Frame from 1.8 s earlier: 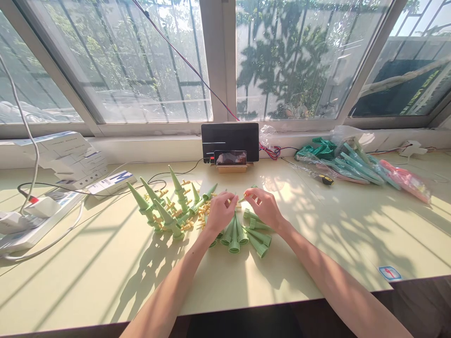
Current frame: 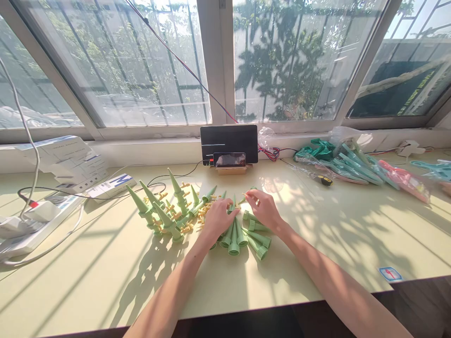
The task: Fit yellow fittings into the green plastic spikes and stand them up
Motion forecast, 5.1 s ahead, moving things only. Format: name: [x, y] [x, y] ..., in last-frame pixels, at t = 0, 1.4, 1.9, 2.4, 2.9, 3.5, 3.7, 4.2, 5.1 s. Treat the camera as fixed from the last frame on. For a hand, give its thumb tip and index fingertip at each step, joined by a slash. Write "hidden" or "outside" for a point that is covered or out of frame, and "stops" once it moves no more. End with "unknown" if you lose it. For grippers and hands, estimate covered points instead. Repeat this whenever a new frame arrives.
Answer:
green plastic spike: [233, 204] [233, 196] [232, 193] [233, 192] stops
left hand: [237, 208]/[234, 206] [234, 200]/[234, 197] [234, 199]/[231, 196] [237, 199]/[233, 195] stops

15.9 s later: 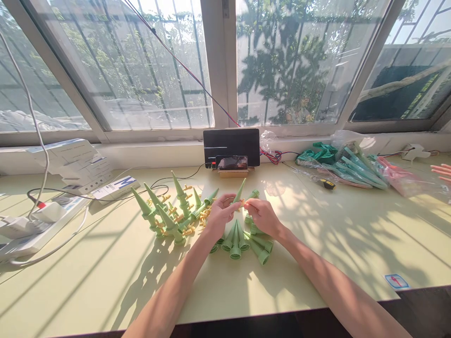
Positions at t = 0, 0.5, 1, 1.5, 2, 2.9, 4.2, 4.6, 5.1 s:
green plastic spike: [239, 193] [238, 193] [238, 193] [239, 194] [240, 194] [240, 195] [243, 206] [245, 204] [248, 200]
left hand: [241, 203]/[237, 198] [241, 203]/[237, 198] [241, 203]/[237, 198] [242, 203]/[237, 198] [242, 203]/[238, 198] [243, 203]/[238, 197] [249, 208]/[248, 204] [246, 204]/[246, 201] [253, 219]/[258, 219]
right hand: [246, 203]/[249, 215] [245, 203]/[246, 213] [244, 206]/[245, 210] [245, 205]/[246, 212] [245, 205]/[246, 213] [246, 205]/[249, 215] [253, 195]/[252, 200] [256, 194]/[254, 199] [256, 195]/[255, 197]

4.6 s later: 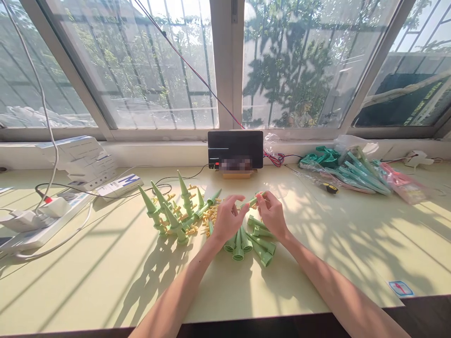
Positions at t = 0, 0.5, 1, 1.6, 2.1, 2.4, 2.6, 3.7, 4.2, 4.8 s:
green plastic spike: [248, 205] [249, 202] [218, 199] [216, 195] [218, 198] [219, 197] [219, 198] [221, 191] stops
green plastic spike: hidden [224, 206] [224, 206] [224, 206] [224, 206] [224, 206] [224, 206] [224, 206] [228, 203] [234, 194]
left hand: [249, 206]/[249, 202] [256, 220]/[260, 220] [256, 222]/[258, 228] [255, 223]/[254, 230] [256, 222]/[253, 231] [255, 222]/[252, 232] [255, 222]/[253, 231] [227, 205]/[225, 206] [228, 207]/[224, 208] [237, 197]/[233, 202]
right hand: [259, 196]/[257, 201] [259, 196]/[258, 199] [227, 185]/[229, 192] [218, 182]/[221, 189] [221, 187]/[225, 193] [220, 186]/[225, 193] [220, 187]/[225, 193] [265, 199]/[265, 206] [261, 205]/[260, 211] [258, 212]/[257, 213]

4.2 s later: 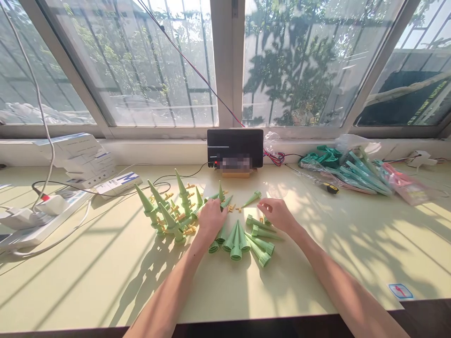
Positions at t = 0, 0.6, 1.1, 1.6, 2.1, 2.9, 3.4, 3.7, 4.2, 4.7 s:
green plastic spike: [226, 203] [232, 194] [238, 190] stops
small yellow fitting: [238, 209] [238, 209] [238, 209] [238, 209] [238, 209] [238, 209] [237, 208] [238, 208] [241, 205] [251, 204]
left hand: [227, 206]/[222, 207] [235, 197]/[232, 202] [238, 195]/[238, 201] [238, 195]/[238, 202] [237, 194]/[238, 203] [235, 194]/[238, 201] [233, 193]/[240, 195] [235, 195]/[240, 197] [240, 199]/[244, 200] [240, 198]/[240, 201]
right hand: [260, 205]/[259, 211] [257, 212]/[256, 212] [256, 214]/[255, 218] [258, 215]/[255, 219] [258, 213]/[256, 215] [251, 207]/[247, 206] [242, 210]/[239, 211] [244, 209]/[244, 214] [242, 206]/[244, 214] [255, 196]/[254, 204]

